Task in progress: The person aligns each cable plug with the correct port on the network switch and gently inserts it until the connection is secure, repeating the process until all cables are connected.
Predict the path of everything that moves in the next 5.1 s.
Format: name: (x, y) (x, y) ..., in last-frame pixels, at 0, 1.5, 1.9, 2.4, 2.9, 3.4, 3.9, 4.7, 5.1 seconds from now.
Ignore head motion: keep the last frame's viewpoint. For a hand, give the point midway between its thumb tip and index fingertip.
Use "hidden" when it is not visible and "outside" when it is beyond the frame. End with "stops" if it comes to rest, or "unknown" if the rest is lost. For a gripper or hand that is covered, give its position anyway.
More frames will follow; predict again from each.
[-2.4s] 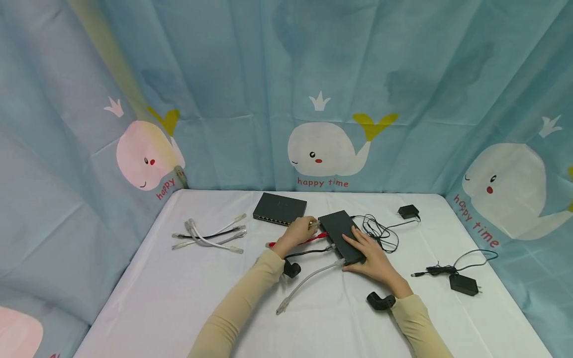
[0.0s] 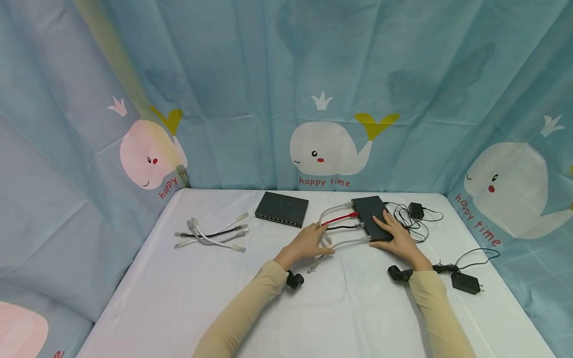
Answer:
black network switch: (373, 218) hidden (378, 207) (379, 207) stops
gray ethernet cable: (325, 213) (331, 201) stops
left hand: (327, 238) (323, 229) (319, 232) (313, 236) (301, 231) (281, 222) (269, 217) unknown

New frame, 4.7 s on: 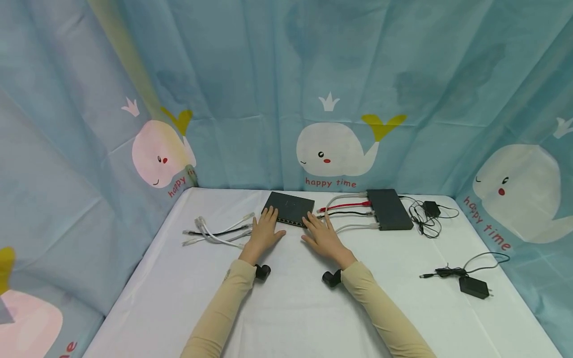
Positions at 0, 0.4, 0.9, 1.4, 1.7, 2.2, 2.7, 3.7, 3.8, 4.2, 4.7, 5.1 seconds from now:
black network switch: (289, 209) (290, 209) (289, 210) (287, 213) (286, 215) (285, 219) (286, 222) (287, 230) (287, 231) (286, 236) stops
right hand: (297, 229) (296, 229) (296, 230) (297, 231) (298, 233) (300, 237) (300, 241) (304, 248) (304, 249) (306, 251) (307, 254) (310, 256)

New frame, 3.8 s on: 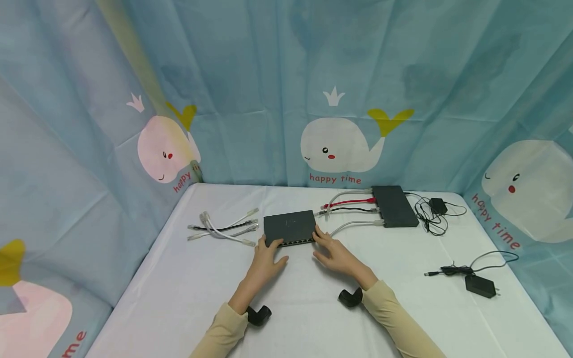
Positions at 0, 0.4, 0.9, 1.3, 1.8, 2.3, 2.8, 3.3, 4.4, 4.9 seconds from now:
left hand: (279, 251) (281, 260) (276, 260) (275, 249) (293, 242) (299, 237) stops
right hand: (307, 245) (309, 248) (310, 251) (313, 253) (326, 252) (351, 249) (384, 252) (421, 262) (423, 263) (408, 254)

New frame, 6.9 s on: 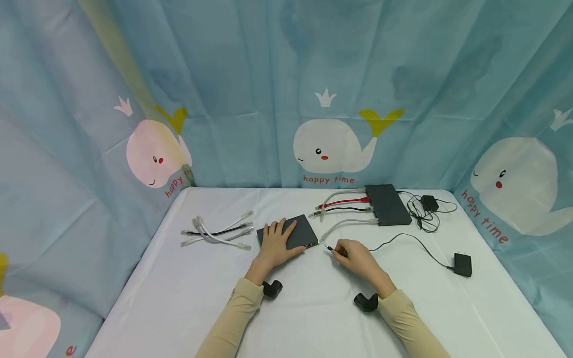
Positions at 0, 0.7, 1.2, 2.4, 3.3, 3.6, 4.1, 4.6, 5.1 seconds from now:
right hand: (330, 257) (317, 257) (314, 254) (312, 253) (312, 253) (310, 251) (311, 252) (313, 245) (313, 234)

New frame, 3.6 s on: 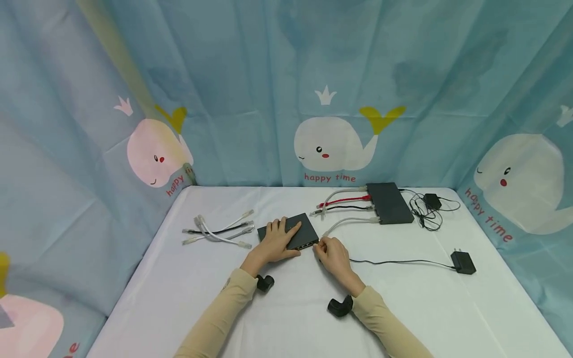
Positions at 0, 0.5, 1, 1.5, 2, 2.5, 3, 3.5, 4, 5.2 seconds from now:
black network switch: (288, 233) (288, 233) (288, 234) (288, 234) (291, 236) (300, 238) (301, 237) (305, 231) stops
right hand: (311, 250) (312, 251) (314, 244) (313, 233) (314, 222) (313, 225) (316, 226) (318, 234) stops

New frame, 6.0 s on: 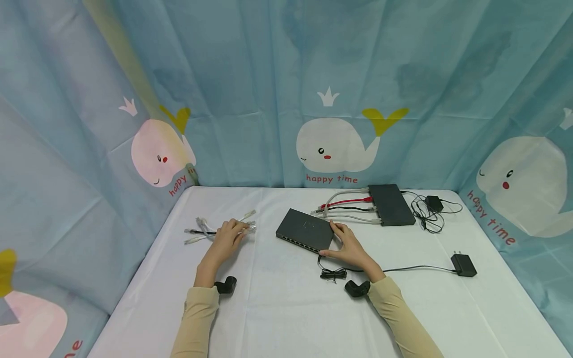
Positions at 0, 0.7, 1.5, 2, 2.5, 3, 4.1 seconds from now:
white ethernet cable: (218, 238) (224, 248) (252, 262) (264, 268) (267, 271) (269, 272) (289, 280)
left hand: (241, 233) (250, 236) (277, 248) (290, 252) (295, 252) (299, 252) (305, 255)

